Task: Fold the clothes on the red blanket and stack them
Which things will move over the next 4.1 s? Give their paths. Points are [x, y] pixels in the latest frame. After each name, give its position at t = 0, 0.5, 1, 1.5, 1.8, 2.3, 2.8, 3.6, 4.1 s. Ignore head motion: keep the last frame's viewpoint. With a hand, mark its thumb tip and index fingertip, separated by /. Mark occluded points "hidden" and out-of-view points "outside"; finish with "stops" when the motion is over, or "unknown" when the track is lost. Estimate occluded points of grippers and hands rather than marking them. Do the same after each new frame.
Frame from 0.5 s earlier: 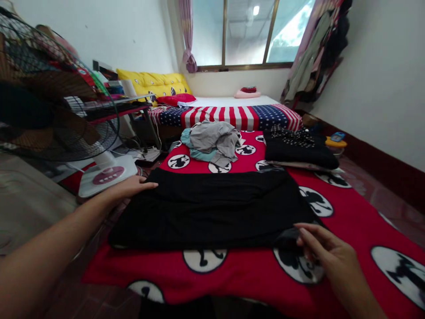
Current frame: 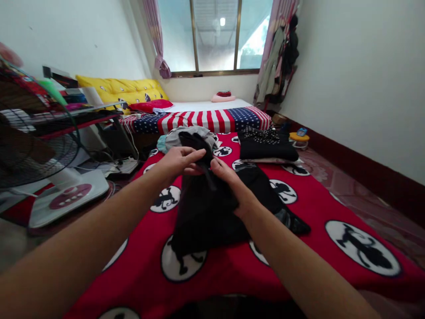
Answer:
black garment with shiny panel: [212, 202] [236, 206] [245, 208] [243, 212] [245, 208] [231, 187] [228, 193] [229, 196] [225, 192]
left hand: [207, 151]/[203, 159] [227, 195]/[223, 182] [244, 193]/[238, 176] [247, 197]/[242, 178] [225, 180]/[219, 171] [207, 174]/[201, 156] [229, 177]/[225, 165] [228, 178]/[225, 166] [220, 192]/[219, 173]

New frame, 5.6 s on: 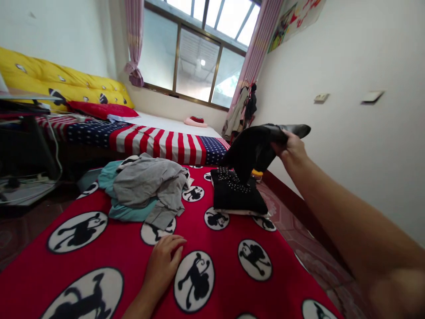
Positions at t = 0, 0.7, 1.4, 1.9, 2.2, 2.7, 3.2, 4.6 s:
black garment with shiny panel: [256, 146] [239, 187] stops
gray long-sleeve printed shirt: [151, 184] [151, 184] [151, 184] [151, 184] [151, 184] [151, 184] [151, 184] [168, 216]
left hand: [181, 245]/[187, 243] [182, 245]/[187, 245] [182, 245]/[187, 244] [171, 241]/[173, 231] [174, 243]/[176, 235] [174, 235]/[180, 232] [148, 202]/[138, 187] [190, 288]/[188, 295]
right hand: [282, 130]/[281, 128] [243, 170]/[241, 170] [229, 183]/[235, 180] [170, 241]/[168, 232] [174, 241]/[173, 235] [177, 237]/[176, 229] [172, 240]/[170, 240] [178, 235]/[185, 219]

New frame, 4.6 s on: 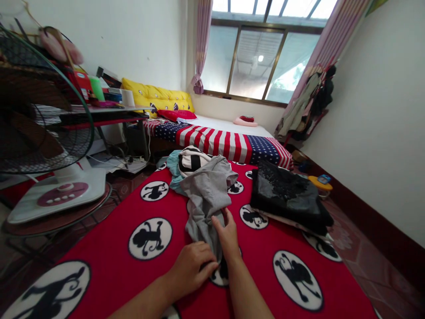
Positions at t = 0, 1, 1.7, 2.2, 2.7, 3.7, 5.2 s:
gray long-sleeve printed shirt: [207, 197] [218, 206] [199, 235] [201, 234] [203, 233] [205, 232] [208, 220]
left hand: [217, 262]/[215, 269] [198, 233]/[205, 229] [151, 203]/[154, 200] [167, 208]/[162, 200] [169, 219]/[172, 207] [131, 212]/[130, 200] [170, 209]/[174, 205]
right hand: [213, 216]/[221, 205] [237, 211]/[236, 200] unknown

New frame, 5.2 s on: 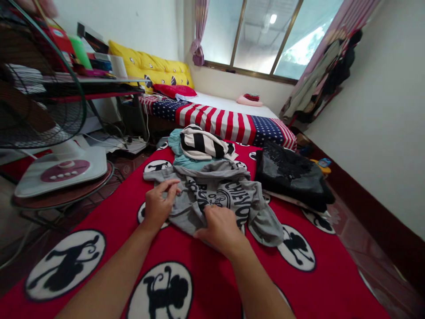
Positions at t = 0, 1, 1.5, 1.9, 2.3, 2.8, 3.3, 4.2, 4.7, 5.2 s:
gray long-sleeve printed shirt: [214, 197] [198, 218] [205, 206] [183, 206] [173, 192] [184, 208] [197, 214] [257, 204] [288, 227] [263, 220]
left hand: [176, 186]/[180, 182] [173, 194]/[168, 180] [148, 177]/[144, 173] [213, 214]/[208, 199] [151, 173]/[159, 169] [170, 215]/[179, 202] [172, 207]/[181, 193] [198, 243]/[204, 193] [211, 217]/[213, 228] [189, 208]/[202, 208]
right hand: [200, 226]/[205, 218] [248, 196]/[250, 193] [314, 178]/[313, 184] [217, 190]/[216, 187] [223, 195]/[227, 179] [215, 203]/[213, 195] [263, 183]/[269, 171] [289, 171]/[284, 164] [331, 192]/[309, 171] [287, 174]/[289, 166]

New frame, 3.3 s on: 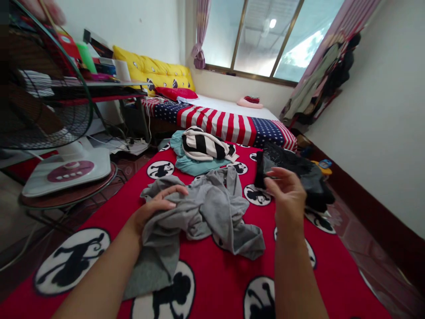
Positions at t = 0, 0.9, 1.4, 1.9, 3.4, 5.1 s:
gray long-sleeve printed shirt: [199, 213] [258, 203] [287, 223] [264, 218] [198, 190] [194, 203]
left hand: [176, 205]/[184, 192] [200, 241]/[206, 193] [213, 215]/[215, 226] [192, 206]/[204, 207] unknown
right hand: [263, 182]/[269, 171] [288, 171]/[283, 164] [328, 189]/[307, 170] [287, 173]/[288, 166] [238, 200]/[244, 183] [254, 179]/[261, 168]

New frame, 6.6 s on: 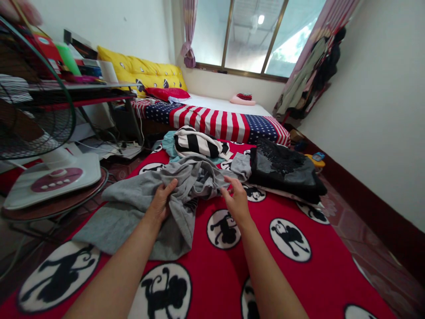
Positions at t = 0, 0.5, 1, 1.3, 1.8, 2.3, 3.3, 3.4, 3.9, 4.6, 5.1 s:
gray long-sleeve printed shirt: [174, 197] [189, 191] [179, 200] [177, 201] [184, 202] [189, 221] [211, 235] [210, 235] [199, 231] [201, 224] [198, 225]
left hand: [183, 183]/[183, 178] [201, 198]/[204, 194] [216, 232]/[221, 218] [213, 259]/[223, 226] [198, 244]/[213, 238] [186, 280]/[188, 277] [181, 197]/[183, 190] [173, 177]/[176, 174] [174, 178]/[174, 177] [182, 165]/[182, 158] [189, 181]/[185, 164]

